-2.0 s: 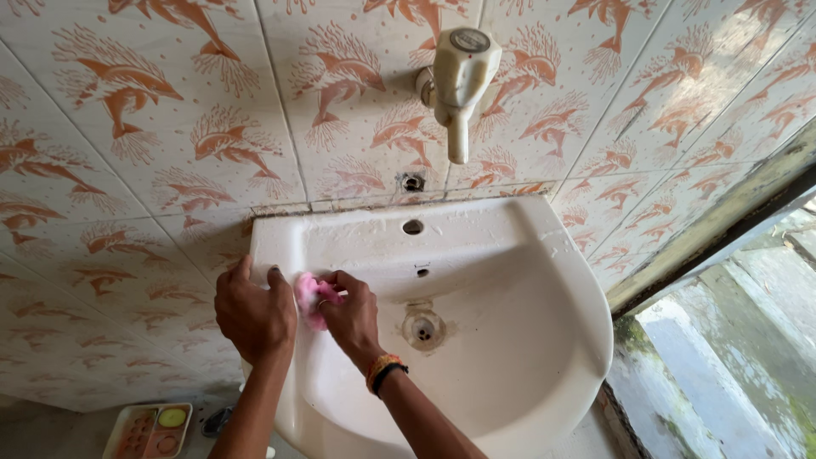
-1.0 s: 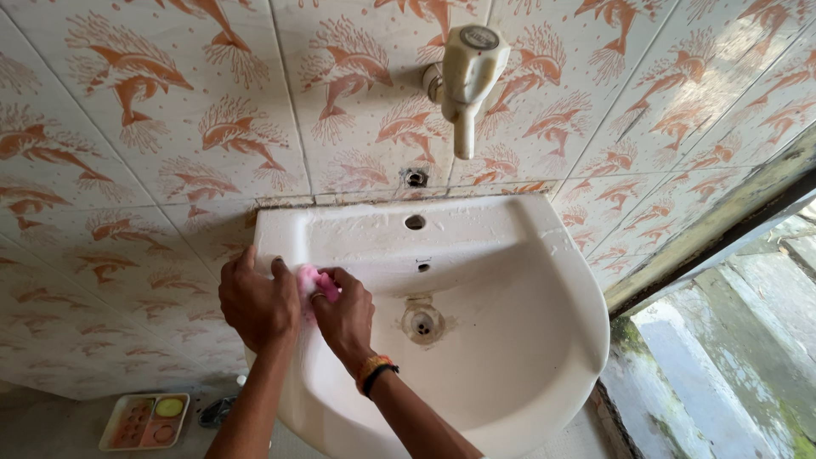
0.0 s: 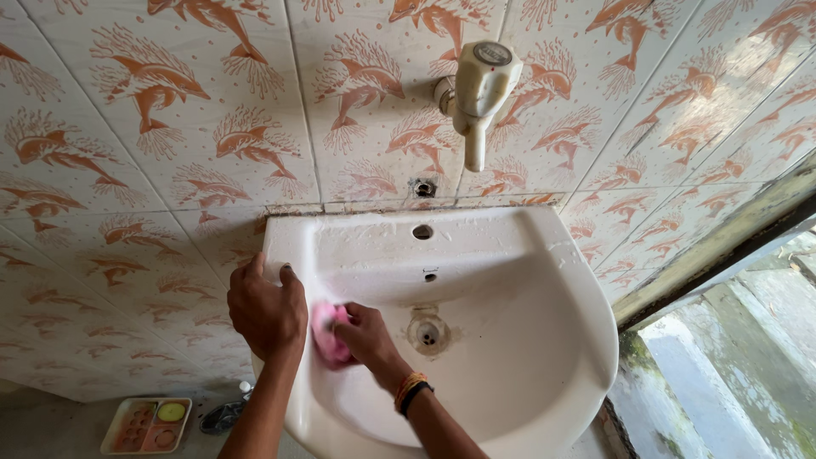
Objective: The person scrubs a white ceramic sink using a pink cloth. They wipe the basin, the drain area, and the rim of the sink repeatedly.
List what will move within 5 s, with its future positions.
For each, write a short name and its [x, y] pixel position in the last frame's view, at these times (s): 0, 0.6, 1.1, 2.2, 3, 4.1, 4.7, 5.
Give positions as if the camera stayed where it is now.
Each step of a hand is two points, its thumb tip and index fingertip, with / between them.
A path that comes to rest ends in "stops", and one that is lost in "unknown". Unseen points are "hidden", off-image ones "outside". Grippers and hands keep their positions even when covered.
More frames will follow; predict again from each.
pink cloth: [330, 333] [350, 341] [384, 347] [537, 248] [529, 217] [535, 215] [526, 242] [526, 220]
left hand: [286, 268]/[259, 256] [287, 268]/[260, 258] [285, 265]/[258, 256] [441, 289]/[448, 257] [457, 256]/[460, 255] [462, 259]/[465, 257] [459, 252]/[467, 251] [458, 262]/[463, 255]
right hand: [334, 322]/[335, 318] [344, 326]/[357, 326] [395, 338]/[389, 336] [546, 265]/[540, 240] [533, 228]/[526, 212] [542, 230]/[536, 208] [527, 252]/[528, 241] [532, 225]/[523, 215]

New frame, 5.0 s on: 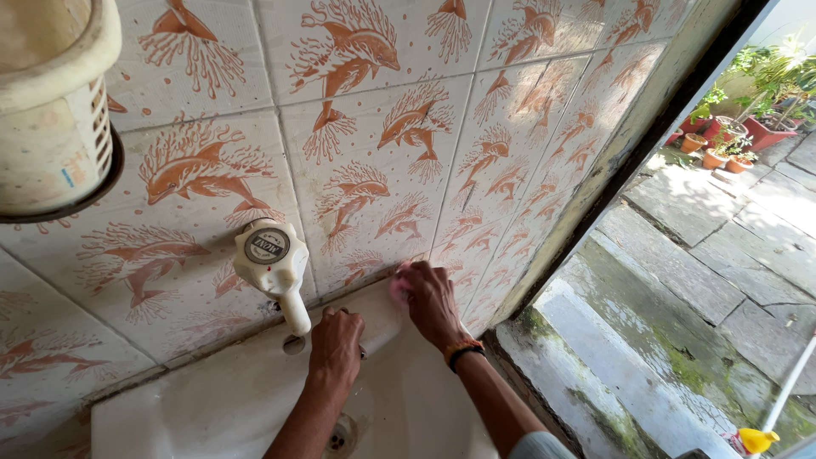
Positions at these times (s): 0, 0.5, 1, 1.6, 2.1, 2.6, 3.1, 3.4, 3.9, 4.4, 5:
pink cloth: [400, 282] [388, 313] [375, 316] [390, 290] [405, 276] [409, 281] [403, 289] [414, 280] [409, 278] [406, 282] [418, 309]
left hand: [348, 345]/[351, 337] [344, 345]/[350, 340] [346, 334]/[355, 313] [357, 344]/[349, 330] [353, 350]/[354, 340] [354, 342]/[361, 334] [351, 350]/[357, 339] [353, 340]/[360, 335] [355, 345]/[359, 338] [354, 347]/[354, 342] [351, 341]/[357, 332]
right hand: [408, 285]/[397, 278] [397, 324]/[384, 309] [378, 319]/[373, 308] [397, 291]/[392, 276] [411, 285]/[409, 274] [415, 294]/[412, 280] [410, 300]/[403, 292] [427, 285]/[424, 275] [417, 291]/[407, 281] [414, 300]/[404, 278] [424, 316]/[416, 303]

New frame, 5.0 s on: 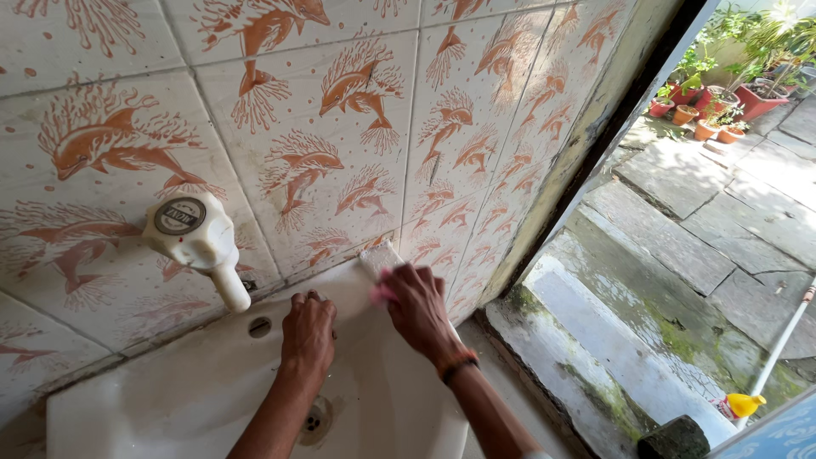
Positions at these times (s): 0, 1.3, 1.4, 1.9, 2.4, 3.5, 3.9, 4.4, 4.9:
pink cloth: [383, 291] [345, 284] [341, 293] [400, 320] [408, 311] [410, 320] [373, 282] [376, 273] [357, 271]
right hand: [388, 297]/[380, 285] [361, 295]/[350, 275] [350, 309]/[340, 286] [400, 331]/[399, 315] [415, 316]/[411, 310] [410, 323]/[415, 325] [375, 292]/[375, 278] [379, 285]/[379, 267] [360, 272]/[361, 257]

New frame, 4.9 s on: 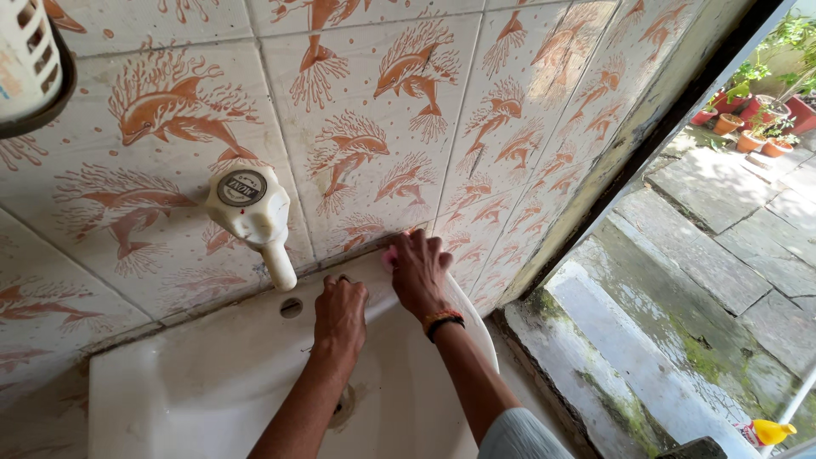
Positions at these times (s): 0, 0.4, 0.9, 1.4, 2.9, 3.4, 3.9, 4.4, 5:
pink cloth: [390, 256] [406, 267] [405, 276] [406, 258] [425, 275] [432, 283] [436, 297] [432, 299] [419, 277]
right hand: [393, 258]/[395, 243] [406, 273]/[409, 264] [403, 281]/[408, 267] [407, 270]/[411, 252] [430, 286]/[431, 270] [430, 290]/[435, 280] [438, 302]/[442, 293] [430, 301]/[435, 298] [417, 281]/[423, 274]

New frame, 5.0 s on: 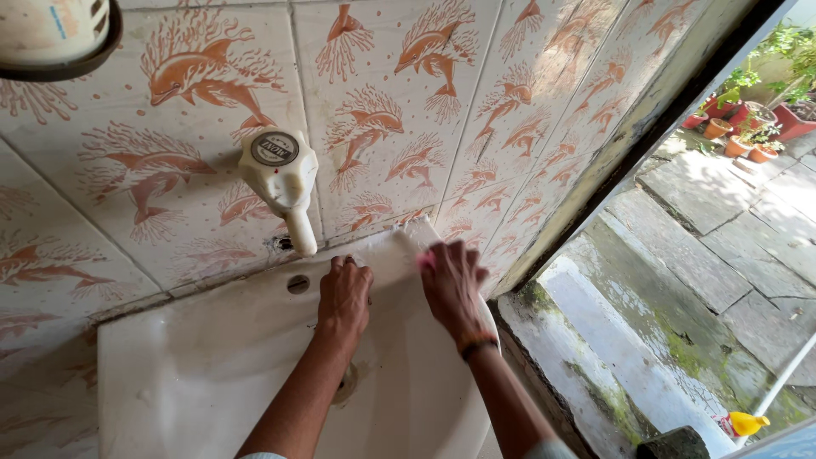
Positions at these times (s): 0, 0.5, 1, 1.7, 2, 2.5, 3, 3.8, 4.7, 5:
pink cloth: [425, 260] [419, 260] [419, 276] [403, 252] [424, 276] [430, 255] [411, 260] [341, 287] [394, 274] [394, 261]
left hand: [357, 296]/[361, 288] [350, 297]/[358, 290] [354, 295]/[358, 290] [349, 306]/[358, 274] [306, 315]/[301, 280] [269, 321]/[276, 296] [264, 316]/[275, 287] [272, 313]/[272, 293] [275, 318]/[274, 298] [267, 317]/[271, 300]
right hand: [423, 264]/[428, 258] [417, 263]/[424, 252] [415, 280]/[422, 270] [407, 261]/[408, 247] [421, 283]/[430, 271] [411, 270]/[407, 250] [401, 276]/[396, 257] [345, 299]/[349, 282] [387, 285]/[391, 269] [391, 270]/[393, 254]

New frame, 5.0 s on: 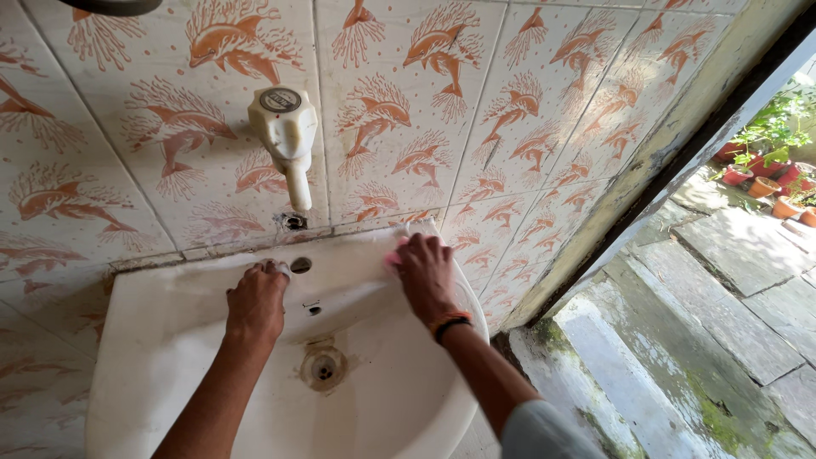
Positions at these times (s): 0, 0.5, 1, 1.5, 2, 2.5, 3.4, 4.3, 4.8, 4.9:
pink cloth: [396, 255] [405, 277] [405, 273] [407, 276] [409, 279] [411, 283] hidden hidden hidden hidden
left hand: [271, 295]/[277, 281] [275, 297]/[281, 268] [276, 296]/[278, 270] [275, 292]/[276, 273] [279, 305]/[279, 275] [276, 300]/[280, 281] [277, 298]/[284, 267] [275, 289]/[281, 282] [322, 288]/[333, 283] [320, 295]/[333, 287]
right hand: [393, 264]/[397, 248] [413, 279]/[404, 269] [407, 284]/[406, 275] [407, 281]/[409, 274] [410, 286]/[410, 275] [412, 291]/[413, 279] [430, 333]/[426, 329] [430, 341]/[431, 337] [430, 333]/[432, 332] [423, 312]/[423, 311]

